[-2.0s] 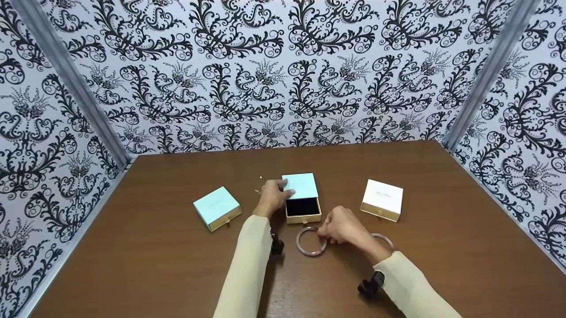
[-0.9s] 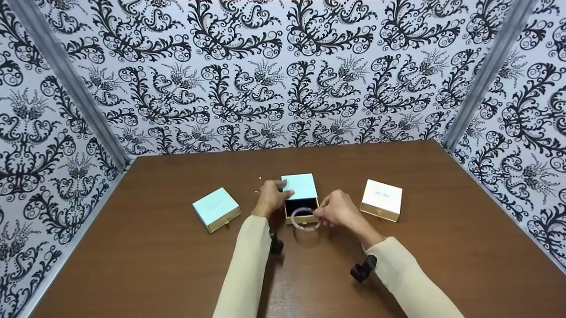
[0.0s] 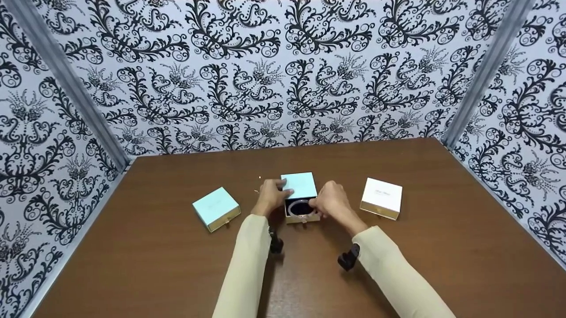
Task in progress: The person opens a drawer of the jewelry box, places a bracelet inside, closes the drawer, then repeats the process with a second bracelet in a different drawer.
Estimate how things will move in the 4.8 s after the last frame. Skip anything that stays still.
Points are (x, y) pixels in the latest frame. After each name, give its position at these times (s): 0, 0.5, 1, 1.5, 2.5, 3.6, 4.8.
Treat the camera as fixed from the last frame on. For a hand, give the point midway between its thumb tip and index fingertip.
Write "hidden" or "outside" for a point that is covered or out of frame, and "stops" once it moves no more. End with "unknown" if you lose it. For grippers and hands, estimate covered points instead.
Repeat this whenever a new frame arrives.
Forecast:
right hand: (317, 208) (314, 205) (316, 203) (313, 204) (312, 209) (305, 229) (301, 227)

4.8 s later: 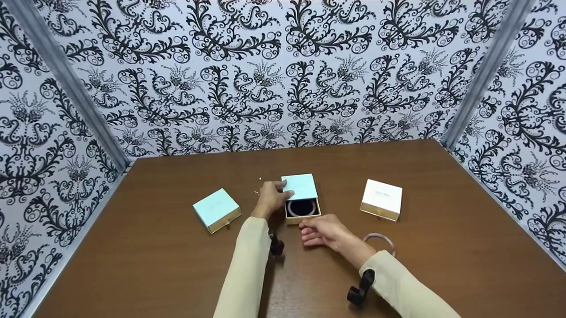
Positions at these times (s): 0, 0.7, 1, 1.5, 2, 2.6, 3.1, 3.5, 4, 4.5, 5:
left hand: (291, 188) (292, 189) (291, 189) (291, 189) (292, 189) (291, 189) (291, 188) (291, 189) (292, 188) (294, 191) (313, 191)
right hand: (302, 228) (302, 226) (301, 223) (300, 219) (300, 216) (299, 213) (299, 212) (299, 211) (299, 211) (318, 206) (359, 185)

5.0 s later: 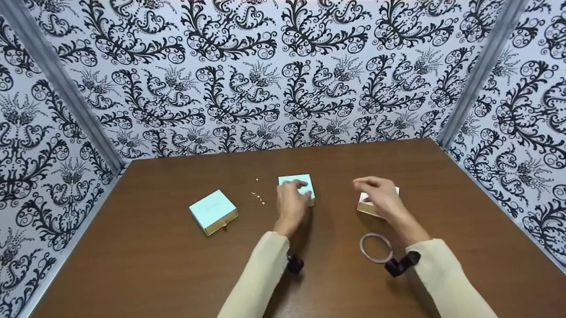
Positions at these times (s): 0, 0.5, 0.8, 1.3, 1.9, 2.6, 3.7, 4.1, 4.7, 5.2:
left hand: (310, 191) (356, 206) (372, 213) (379, 219) (381, 219) (379, 220) (375, 227) (375, 230) (375, 234) (371, 236)
right hand: (357, 185) (387, 181) (392, 184) (394, 187) (390, 191) stops

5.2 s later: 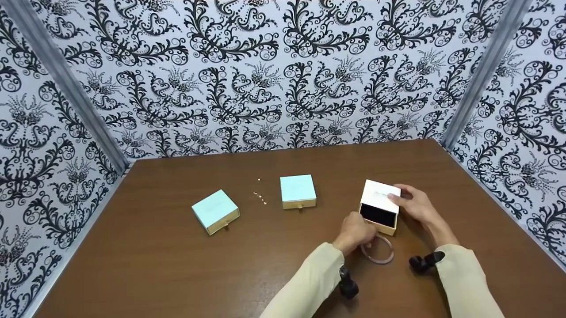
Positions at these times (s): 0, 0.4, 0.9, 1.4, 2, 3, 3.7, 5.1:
pale purple bangle bracelet: (378, 249) (378, 249) (378, 249) (378, 249) (378, 249) (377, 253) (374, 244) (375, 218)
left hand: (372, 236) (371, 238) (372, 243) (374, 244) (368, 246) (366, 247) (363, 237) (365, 215)

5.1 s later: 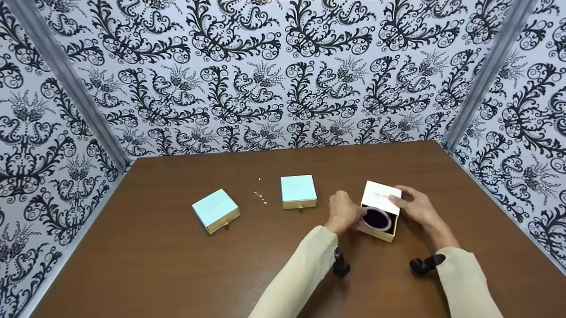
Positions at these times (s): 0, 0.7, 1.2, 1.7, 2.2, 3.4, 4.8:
left hand: (365, 216) (366, 215) (367, 215) (366, 213) (366, 214) (373, 221) (374, 238)

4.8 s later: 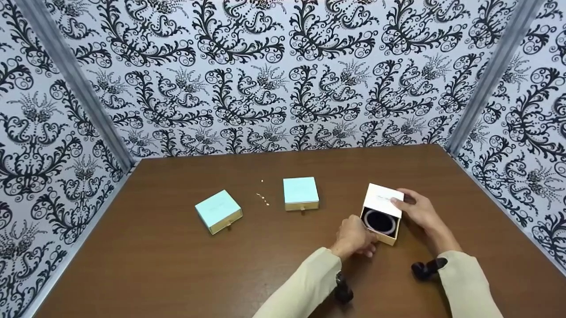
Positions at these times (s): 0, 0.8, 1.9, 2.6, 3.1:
left hand: (376, 241) (380, 243) (382, 233) (382, 229) (384, 226)

